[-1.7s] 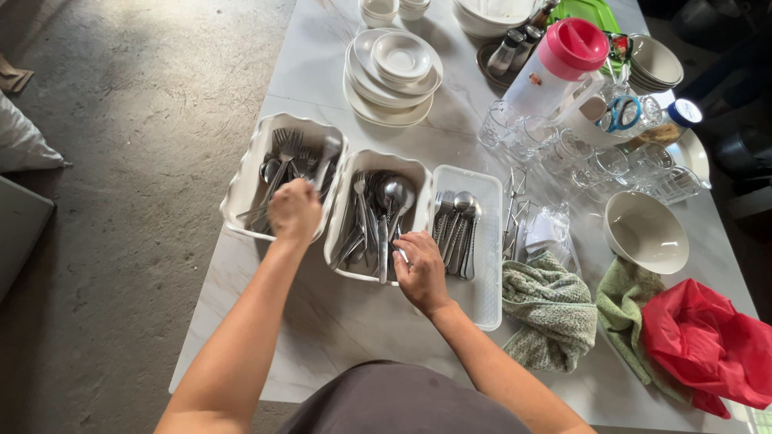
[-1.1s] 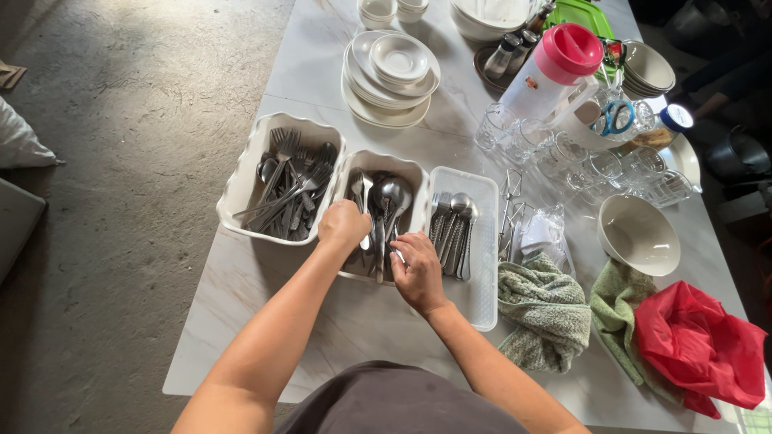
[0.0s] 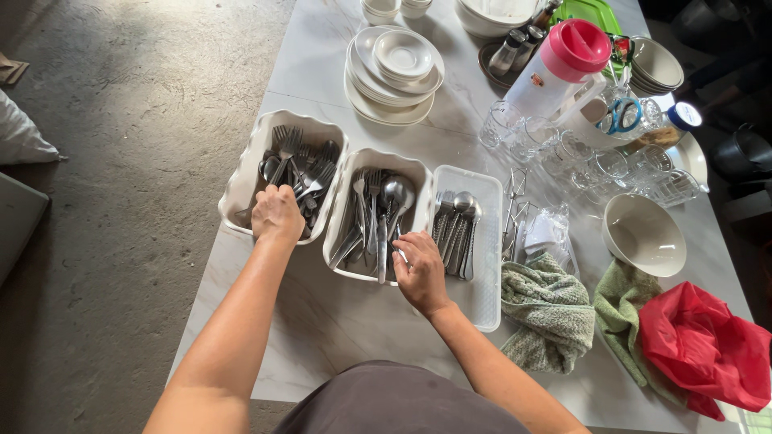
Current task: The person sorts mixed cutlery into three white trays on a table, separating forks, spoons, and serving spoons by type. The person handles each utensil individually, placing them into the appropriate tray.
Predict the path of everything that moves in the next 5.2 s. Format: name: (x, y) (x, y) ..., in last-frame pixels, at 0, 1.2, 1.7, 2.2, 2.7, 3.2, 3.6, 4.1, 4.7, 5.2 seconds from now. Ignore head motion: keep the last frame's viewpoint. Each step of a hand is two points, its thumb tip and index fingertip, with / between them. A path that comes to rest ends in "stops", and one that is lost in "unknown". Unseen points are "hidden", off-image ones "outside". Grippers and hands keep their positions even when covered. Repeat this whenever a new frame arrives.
steel fork: (281, 169) (375, 206) (373, 208) (370, 208) (370, 208) (370, 208) hidden hidden hidden hidden
steel fork: hidden (279, 169) (279, 169) (279, 169) (280, 168) (302, 182) (373, 209) (385, 212) (377, 214) (377, 214)
left hand: (286, 210)/(286, 202) (377, 208)/(375, 212) (376, 208)/(364, 211) (329, 185)/(319, 189) (306, 201)/(300, 205) (324, 190)/(324, 203) (368, 221)/(373, 234) (378, 240)/(376, 254) (307, 193)/(303, 195) (279, 204)/(280, 202)

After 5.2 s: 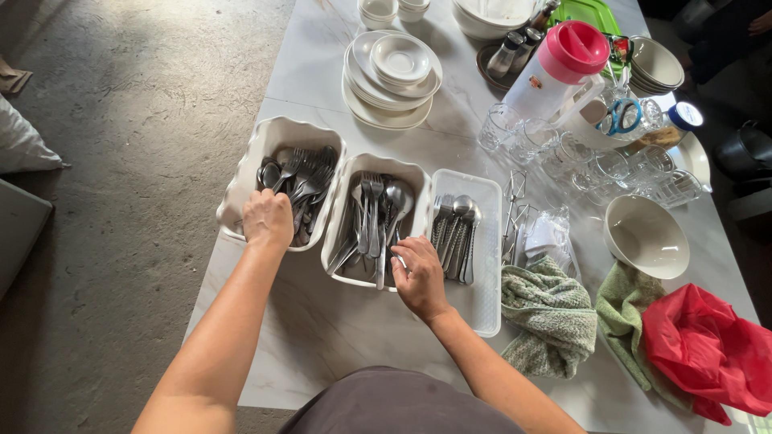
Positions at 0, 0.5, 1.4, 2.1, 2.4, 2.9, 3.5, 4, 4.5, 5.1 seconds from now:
steel fork: hidden (283, 180) (281, 184) (290, 160) (364, 209) (363, 213) (362, 217) hidden hidden hidden
left hand: (277, 209)/(279, 208) (283, 215)/(281, 211) (286, 214)/(286, 214) (293, 191)/(292, 188) (358, 217)/(358, 219) (356, 217)/(358, 219) (297, 195)/(293, 201) (270, 202)/(265, 200) (274, 206)/(268, 205) (285, 203)/(274, 205)

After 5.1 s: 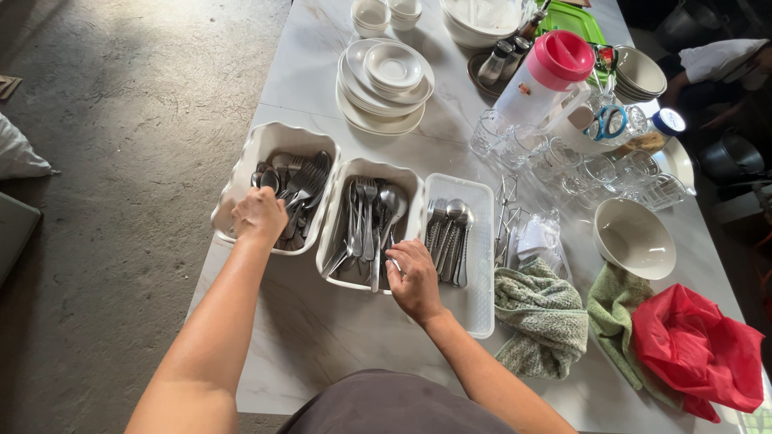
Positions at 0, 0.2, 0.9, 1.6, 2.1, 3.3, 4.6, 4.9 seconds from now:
steel fork: (296, 193) (295, 197) (320, 170) (360, 215) (360, 215) hidden hidden hidden
steel fork: hidden hidden hidden hidden (298, 192) (358, 216) stops
steel spoon: hidden hidden hidden hidden hidden hidden (265, 207) (244, 177)
left hand: (281, 207)/(270, 209) (283, 213)/(279, 210) (320, 180)/(315, 189) (344, 187)/(337, 195) (263, 219)/(260, 214) (358, 226)/(357, 232) (250, 213)/(247, 210) (229, 200)/(223, 192)

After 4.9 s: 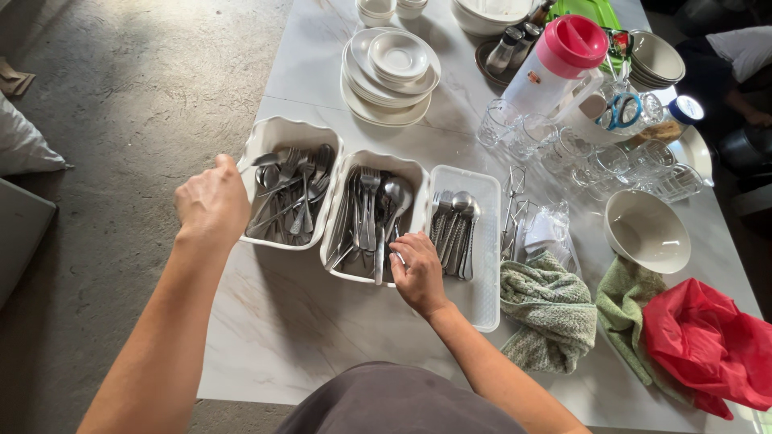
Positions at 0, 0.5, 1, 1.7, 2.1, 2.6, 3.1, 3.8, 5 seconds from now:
steel spoon: (245, 169) (394, 223) (407, 236) (412, 247) (429, 226) (455, 226) (426, 243) (414, 245) (410, 242)
left hand: (230, 192)/(225, 184) (366, 248)/(374, 241) (407, 248)/(409, 256) (401, 266)/(409, 274) (407, 272)/(413, 285) (387, 272)/(385, 272) (396, 259)/(389, 241) (396, 264)/(392, 249) (396, 264)/(393, 251)
right hand: (393, 256)/(393, 247) (425, 223)/(422, 215) (440, 210)/(412, 216) (419, 231)/(416, 230) (423, 232)/(419, 227) (450, 231)/(439, 227) (422, 257)/(416, 244) (416, 262)/(415, 248) (416, 262)/(413, 249)

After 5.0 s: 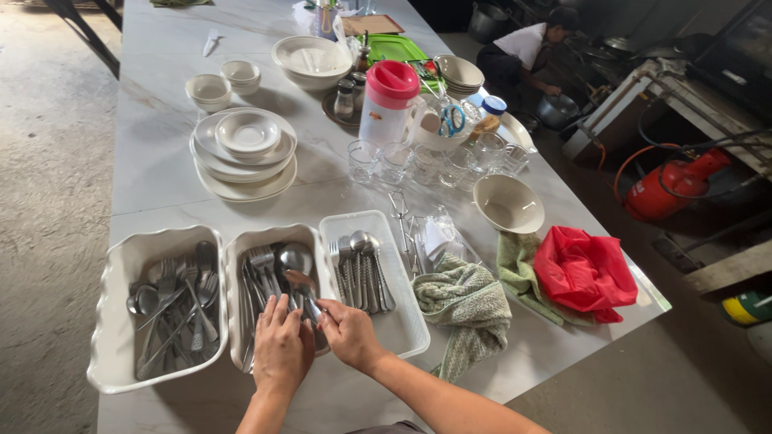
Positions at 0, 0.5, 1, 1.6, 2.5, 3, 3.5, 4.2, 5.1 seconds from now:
steel spoon: (310, 297) (311, 295) (310, 293) (309, 294) (310, 294) (308, 295) (307, 294) (308, 293) (308, 274)
right hand: (322, 314)/(316, 301) (322, 314)/(316, 301) (321, 313)/(317, 299) (321, 314)/(316, 299) (321, 313)/(317, 299) (320, 314)/(316, 299) (318, 312)/(315, 300) (319, 311)/(315, 298) (309, 269)/(309, 256)

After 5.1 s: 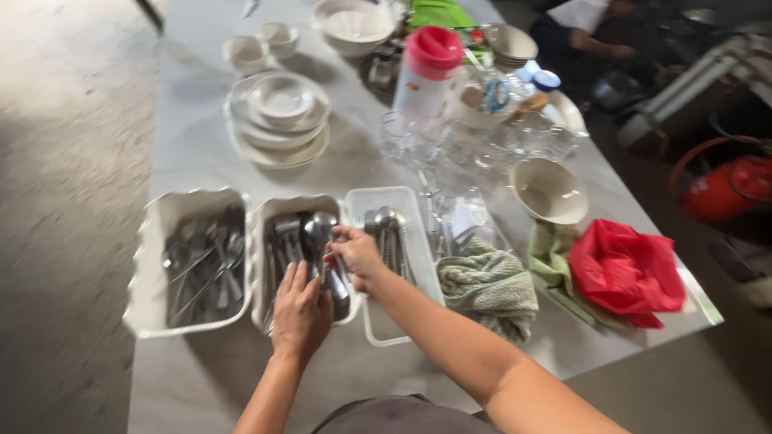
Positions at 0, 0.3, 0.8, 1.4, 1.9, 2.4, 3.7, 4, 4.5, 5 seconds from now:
steel spoon: (329, 247) (324, 257) (313, 257) (319, 253) hidden hidden hidden hidden hidden hidden
left hand: (323, 293)/(316, 276) (321, 297)/(314, 280) (320, 297)/(311, 278) (316, 297)/(315, 283) (257, 276)/(255, 268) (199, 288)/(181, 283) (181, 285)/(174, 295) (192, 278)/(189, 289) (193, 280)/(187, 290) (186, 280)/(181, 286)
right hand: (330, 243)/(331, 230) (323, 247)/(322, 233) (332, 272)/(322, 259) (329, 287)/(322, 271) (333, 280)/(325, 268) (329, 285)/(322, 272) stops

